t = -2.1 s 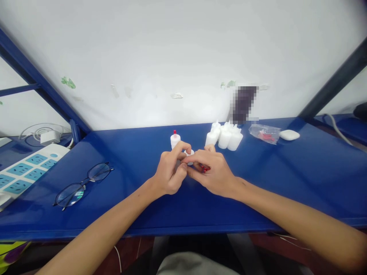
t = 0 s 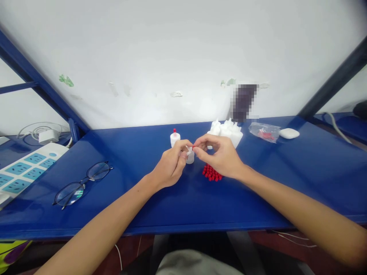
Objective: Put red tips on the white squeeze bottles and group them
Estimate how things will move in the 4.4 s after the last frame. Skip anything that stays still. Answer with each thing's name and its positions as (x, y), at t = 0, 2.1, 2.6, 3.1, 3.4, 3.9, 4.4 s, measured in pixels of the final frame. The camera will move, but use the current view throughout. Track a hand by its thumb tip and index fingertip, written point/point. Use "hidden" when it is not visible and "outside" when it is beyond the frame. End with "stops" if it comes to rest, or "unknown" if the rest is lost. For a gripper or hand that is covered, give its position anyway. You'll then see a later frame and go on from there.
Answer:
white squeeze bottle with red tip: (190, 156) (190, 156) (189, 150) (188, 150) (186, 144) (178, 134) (178, 134)
small red tip: (193, 147) (197, 123) (187, 136) (186, 136) (185, 132) (176, 122) (176, 122)
right hand: (194, 149)/(193, 149) (199, 137)/(191, 132) (192, 149)/(185, 147) (191, 149)/(185, 147) (188, 143)/(183, 141) (219, 122)/(218, 125) (214, 135)/(211, 128)

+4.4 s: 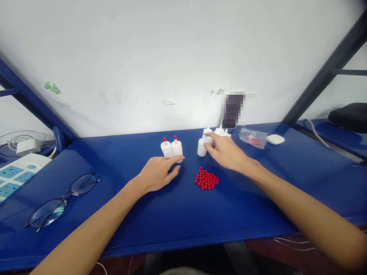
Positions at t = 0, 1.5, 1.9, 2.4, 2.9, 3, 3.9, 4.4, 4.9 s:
white squeeze bottle of stacked nozzle caps: (202, 147) (183, 165) (180, 164) (181, 170) (179, 174) (178, 174) hidden hidden hidden
left hand: (178, 167)/(183, 159) (189, 170)/(192, 161) (186, 168)/(190, 161) (188, 174)/(187, 175) (192, 171)/(180, 180) (191, 172)/(179, 181) (174, 158)/(175, 167) (181, 161)/(177, 173) (182, 162)/(177, 174)
right hand: (206, 143)/(203, 136) (202, 165)/(207, 170) (201, 161)/(204, 165) (193, 168)/(194, 171) (192, 173)/(188, 174) (192, 174)/(188, 175) (191, 162)/(191, 161) (199, 168)/(208, 171) (201, 167)/(207, 169)

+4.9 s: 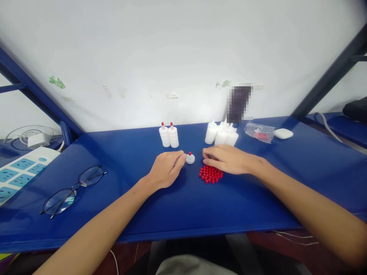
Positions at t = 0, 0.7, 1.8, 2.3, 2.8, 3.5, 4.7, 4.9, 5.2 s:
white nozzle cap: hidden hidden hidden hidden (186, 145) (190, 155) stops
small red tip: hidden hidden (197, 151) (196, 146) (194, 139) (190, 149) stops
left hand: (186, 155)/(181, 167) (186, 155)/(181, 167) (183, 148)/(184, 167) (194, 162)/(192, 174) (177, 145)/(182, 149) (177, 146)/(182, 154) (188, 172)/(192, 168) (185, 171)/(191, 166) (184, 169)/(192, 164)
right hand: (205, 161)/(211, 163) (210, 161)/(212, 163) (196, 156)/(200, 158) (191, 167)/(196, 171) (191, 145)/(197, 149) (190, 153)/(198, 157) (183, 172)/(188, 171) (183, 172)/(186, 171) (183, 169)/(184, 171)

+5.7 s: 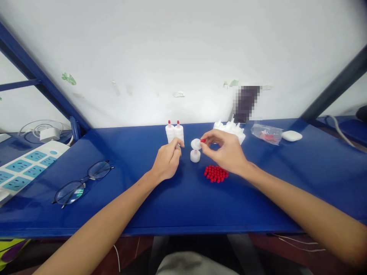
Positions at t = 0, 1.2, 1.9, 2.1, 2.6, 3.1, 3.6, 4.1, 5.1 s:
white squeeze bottle of stacked nozzle caps: hidden (177, 138) (185, 156) (184, 159) (182, 163) (195, 147) stops
left hand: (178, 149)/(184, 148) (182, 143)/(176, 132) (193, 156)/(195, 155) (196, 158)/(198, 159) (193, 163)/(198, 157) (175, 148)/(181, 148) (190, 153)/(190, 162) (191, 163)/(195, 164) (194, 163)/(196, 158)
right hand: (202, 145)/(201, 142) (200, 145)/(196, 145) (194, 159)/(191, 159) (194, 160)/(189, 160) (190, 165)/(185, 165) (196, 133)/(199, 134) (206, 155)/(210, 157) (207, 156)/(210, 159) (196, 161)/(197, 162)

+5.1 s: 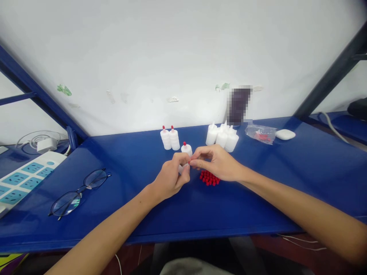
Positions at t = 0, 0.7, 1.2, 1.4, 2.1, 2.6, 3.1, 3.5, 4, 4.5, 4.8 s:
white squeeze bottle of stacked nozzle caps: (186, 150) (186, 150) (185, 149) (183, 151) (165, 147) (163, 145) stops
white squeeze bottle of stacked nozzle caps: hidden hidden hidden hidden (231, 142) (231, 142) (230, 142) (228, 150) (180, 158) (180, 160) (181, 163)
left hand: (188, 167)/(190, 162) (175, 148)/(174, 143) (191, 155)/(184, 151) (188, 157)/(183, 151) (169, 154)/(160, 156) (166, 150)/(154, 152) (163, 145)/(156, 139) (155, 141)/(150, 134) (186, 162)/(186, 149) (180, 165)/(187, 160) (185, 168)/(187, 165)
right hand: (189, 166)/(191, 167) (193, 133)/(193, 132) (188, 141)/(183, 142) (186, 141)/(183, 145) (227, 122)/(231, 124) (235, 138)/(238, 138) (235, 135)/(236, 135) (230, 144)/(239, 148) (197, 156)/(200, 153) (208, 170)/(212, 169) (208, 170)/(211, 168)

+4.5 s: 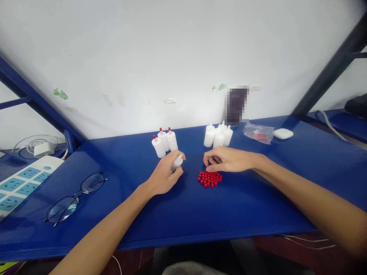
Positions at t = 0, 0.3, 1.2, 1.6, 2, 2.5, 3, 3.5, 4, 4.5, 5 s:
white squeeze bottle of stacked nozzle caps: (178, 162) (179, 165) (178, 166) (179, 166) (179, 167) (179, 167) (178, 167) (178, 170) (178, 169) (178, 170) hidden
small red tip: hidden hidden hidden hidden hidden (199, 164) (190, 163) (191, 161) (191, 159) (192, 158) hidden
left hand: (179, 167)/(185, 162) (183, 170)/(185, 166) (184, 170)/(184, 168) (185, 170)/(185, 169) (186, 171)/(185, 170) (188, 168)/(185, 170) (190, 163)/(181, 175) (192, 166)/(184, 178) (182, 156)/(186, 171) (181, 155)/(183, 174) (189, 164)/(184, 179)
right hand: (207, 172)/(210, 170) (206, 172)/(209, 169) (207, 170)/(207, 167) (202, 169)/(198, 165) (202, 170)/(197, 167) (200, 165)/(197, 168) (189, 166)/(185, 166) (190, 172)/(183, 172) (192, 163)/(189, 161) (197, 157)/(192, 152) (188, 171)/(184, 167)

